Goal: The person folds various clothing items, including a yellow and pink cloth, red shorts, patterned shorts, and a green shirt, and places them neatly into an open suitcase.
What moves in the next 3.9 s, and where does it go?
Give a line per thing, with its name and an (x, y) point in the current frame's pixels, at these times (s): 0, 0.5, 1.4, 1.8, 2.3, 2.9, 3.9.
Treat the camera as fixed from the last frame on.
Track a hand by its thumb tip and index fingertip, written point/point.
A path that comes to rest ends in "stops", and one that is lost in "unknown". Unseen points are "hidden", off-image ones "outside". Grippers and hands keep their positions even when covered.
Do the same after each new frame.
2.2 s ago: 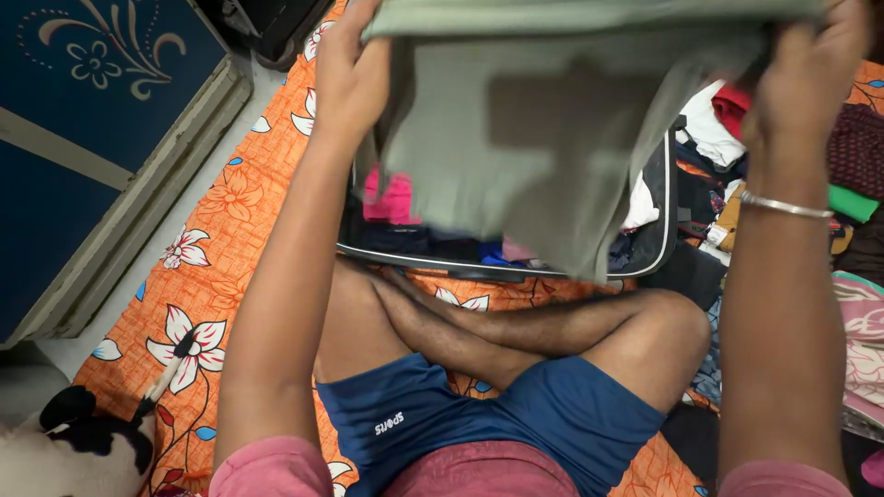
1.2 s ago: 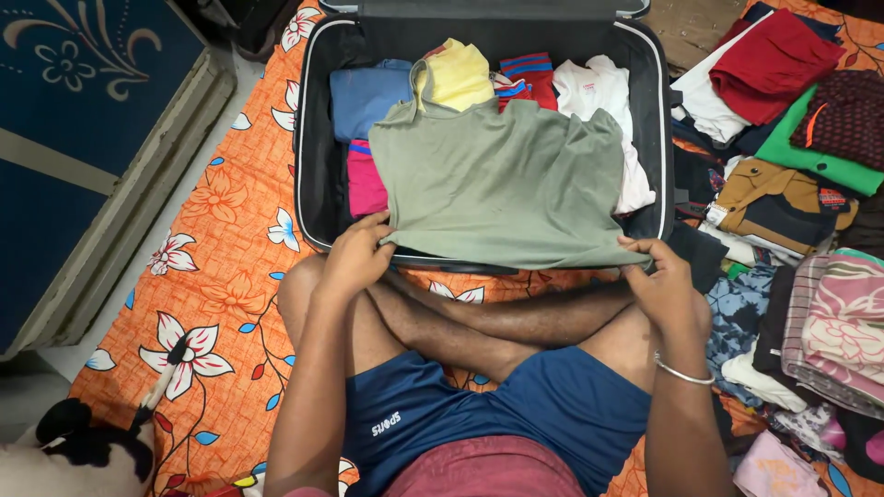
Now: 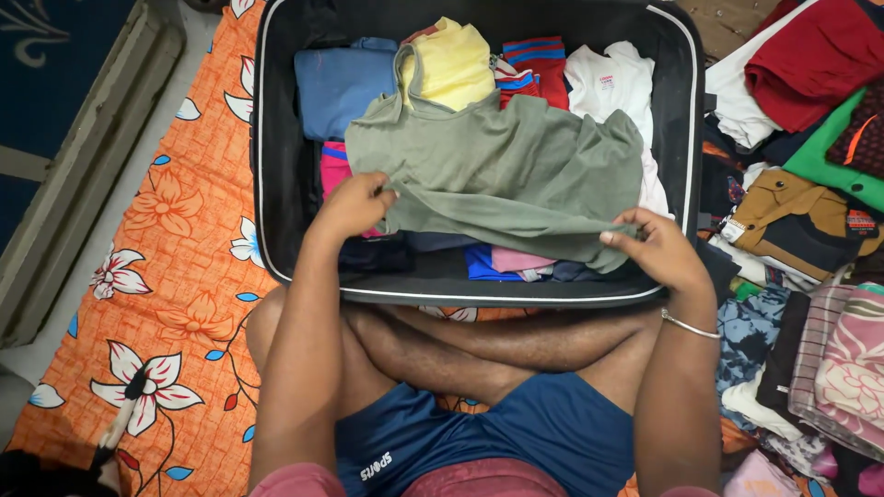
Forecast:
olive green shirt: (500, 173) (497, 168) (498, 167) (500, 172) (497, 172) (480, 179) (468, 183)
left hand: (395, 194)/(384, 193) (397, 174)/(372, 169) (379, 183)/(374, 176) (374, 201)/(373, 188) (376, 211)/(370, 207) (401, 199)/(393, 180) (411, 186)/(405, 167)
right hand: (605, 234)/(612, 225) (607, 193)/(643, 185) (628, 201)/(632, 193) (630, 192)/(633, 184) (623, 209)/(639, 199) (573, 183)/(588, 159) (518, 149)/(520, 136)

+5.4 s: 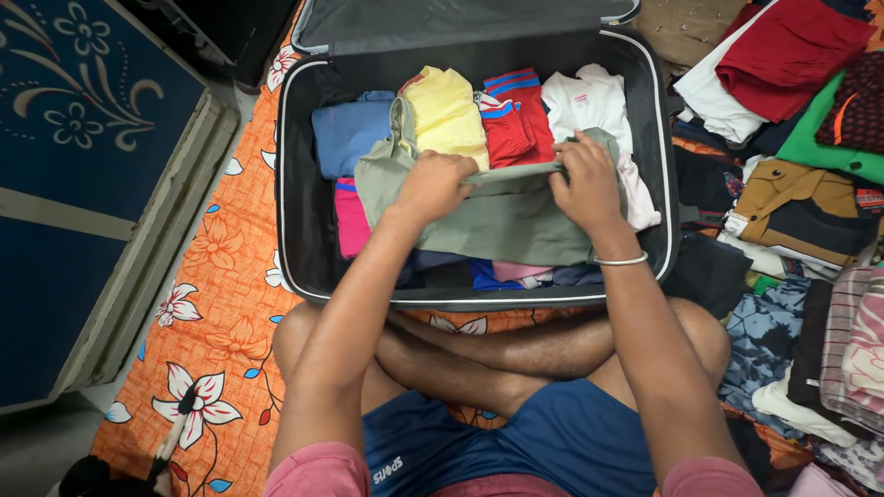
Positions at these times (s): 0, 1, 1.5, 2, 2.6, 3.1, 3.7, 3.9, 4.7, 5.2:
olive green shirt: (500, 204) (489, 209) (483, 213) (491, 216) (489, 218) (495, 218) (497, 218) (499, 218) (489, 218) (509, 221)
left hand: (473, 190)/(469, 176) (409, 189)/(406, 167) (396, 191)/(395, 178) (432, 196)/(424, 162) (408, 184)/(402, 185) (421, 202)/(413, 180) (408, 175)/(400, 162) (409, 171)/(395, 153) (360, 149)/(361, 155) (462, 201)/(454, 193)
right hand: (555, 175)/(559, 162) (638, 164)/(636, 153) (593, 240)/(598, 226) (601, 211)/(626, 188) (605, 207)/(626, 195) (606, 207)/(627, 195) (603, 210)/(637, 189) stops

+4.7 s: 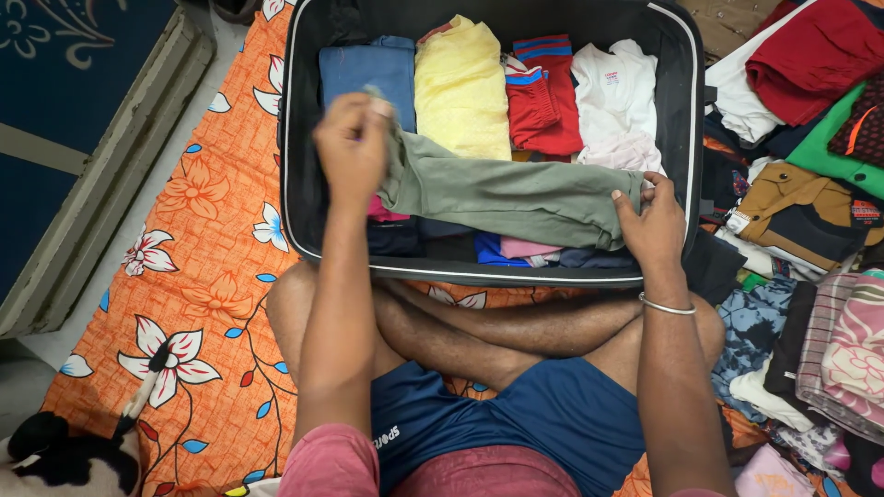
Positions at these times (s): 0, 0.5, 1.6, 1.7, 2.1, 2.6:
olive green shirt: (504, 193) (521, 198) (529, 199) (531, 199) (525, 202) (483, 198)
left hand: (380, 106)/(379, 113) (478, 173)/(469, 164) (454, 169)/(425, 142) (446, 160)/(421, 145) (442, 177)/(421, 159) (439, 174)/(419, 157)
right hand: (616, 197)/(648, 177) (614, 197)/(649, 177) (604, 198)/(649, 163) (606, 196)/(647, 167) (609, 196)/(635, 186) (509, 177)/(527, 166)

